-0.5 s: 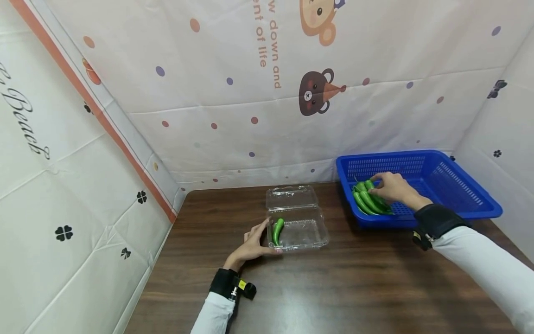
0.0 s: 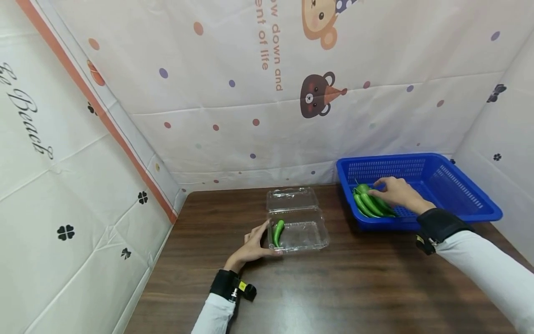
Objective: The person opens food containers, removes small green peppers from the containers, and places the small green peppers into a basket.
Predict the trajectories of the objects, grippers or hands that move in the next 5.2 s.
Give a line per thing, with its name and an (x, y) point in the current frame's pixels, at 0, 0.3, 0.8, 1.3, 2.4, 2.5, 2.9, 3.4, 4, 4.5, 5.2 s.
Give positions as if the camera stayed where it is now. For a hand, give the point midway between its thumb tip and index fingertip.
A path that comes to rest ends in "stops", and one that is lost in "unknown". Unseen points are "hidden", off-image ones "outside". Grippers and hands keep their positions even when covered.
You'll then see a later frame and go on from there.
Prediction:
small green pepper: (278, 232) (278, 232) (278, 232) (278, 232) (276, 239) (277, 239) (287, 240) (287, 225) (326, 179) (367, 155) (369, 176)
right hand: (376, 190) (375, 187) (344, 179) (301, 197) (282, 241) (284, 241) (292, 238) (296, 227) (329, 182) (372, 161) (375, 183)

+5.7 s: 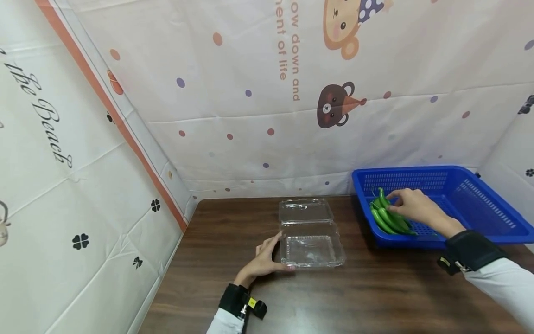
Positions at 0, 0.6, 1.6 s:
right hand: (393, 207) (400, 213) (376, 206)

